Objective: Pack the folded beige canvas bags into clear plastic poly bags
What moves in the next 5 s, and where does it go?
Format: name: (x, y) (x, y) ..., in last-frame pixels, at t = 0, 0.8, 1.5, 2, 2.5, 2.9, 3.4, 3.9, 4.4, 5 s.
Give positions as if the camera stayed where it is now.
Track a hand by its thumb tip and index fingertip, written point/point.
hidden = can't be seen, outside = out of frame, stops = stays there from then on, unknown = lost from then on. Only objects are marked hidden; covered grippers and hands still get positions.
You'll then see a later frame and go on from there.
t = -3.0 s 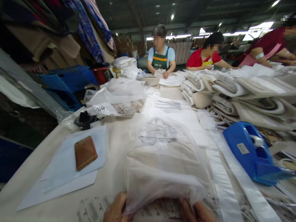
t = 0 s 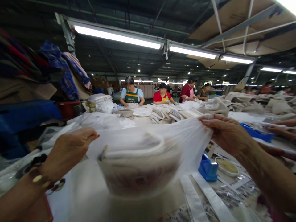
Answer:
folded beige canvas bag: hidden (146, 177) (148, 192) (144, 177) (146, 176) (146, 170) (141, 170) (140, 171) (136, 156) (147, 176)
clear printed plastic poly bag: hidden (157, 169) (152, 182) (146, 172) (147, 173) (146, 167) (143, 167) (142, 166) (138, 152) (145, 180)

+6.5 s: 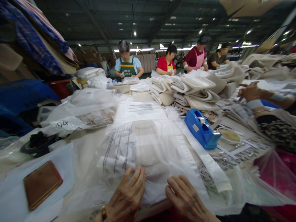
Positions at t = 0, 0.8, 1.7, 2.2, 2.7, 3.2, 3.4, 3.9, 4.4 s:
clear printed plastic poly bag: (141, 159) (139, 160) (141, 159) (142, 160) (138, 159) (138, 155) (139, 154) (140, 153) (140, 152)
left hand: (144, 194)/(148, 178) (138, 193)/(146, 179) (144, 192)/(148, 179) (143, 191)/(149, 180) (138, 192)/(145, 184) (140, 170)/(140, 182) (139, 166)/(139, 175) stops
right hand: (172, 194)/(166, 190) (173, 179)/(167, 173) (181, 156)/(185, 146) (183, 161)/(178, 155) (155, 191)/(147, 184) (153, 173)/(153, 178) (150, 168)/(155, 176) (178, 169)/(184, 169) (182, 153)/(176, 149)

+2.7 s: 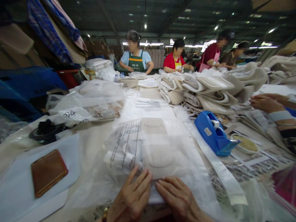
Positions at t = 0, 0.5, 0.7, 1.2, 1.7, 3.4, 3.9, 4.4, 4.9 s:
clear printed plastic poly bag: (146, 159) (146, 154) (147, 153) (147, 152) (149, 151) (144, 147) (146, 149) (147, 151) (146, 153)
left hand: (146, 195)/(153, 186) (150, 172)/(147, 184) (147, 166)/(146, 176) (145, 167)/(145, 175) (145, 164)/(145, 173) (141, 168)/(145, 173) (145, 164)/(146, 172) (144, 164)/(147, 172) (130, 178)/(138, 174)
right hand: (165, 196)/(155, 187) (161, 175)/(161, 180) (159, 170)/(163, 178) (189, 175)/(196, 176) (197, 159)/(189, 153) (238, 154)/(239, 160) (162, 169)/(164, 172) (162, 149)/(166, 147) (161, 178)/(151, 166)

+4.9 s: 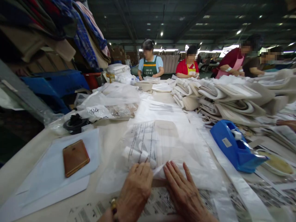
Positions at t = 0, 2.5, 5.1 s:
left hand: (144, 175)/(151, 174) (120, 159)/(122, 163) (120, 157)/(120, 158)
right hand: (174, 183)/(164, 169) (258, 178)/(258, 179) (264, 171)/(265, 175)

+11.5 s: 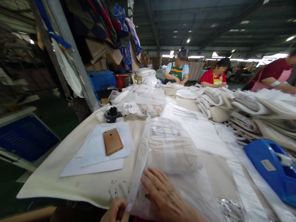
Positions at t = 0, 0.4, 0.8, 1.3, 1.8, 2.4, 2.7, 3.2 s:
clear printed plastic poly bag: (171, 166) (170, 168) (171, 169) (172, 170) (171, 169) (176, 171) (173, 171) (174, 173)
right hand: (152, 197)/(142, 186) (146, 209)/(134, 194) (146, 208)/(135, 194) (147, 208)/(134, 194) (144, 202)/(134, 184) outside (217, 203)/(197, 191) (217, 212)/(199, 195)

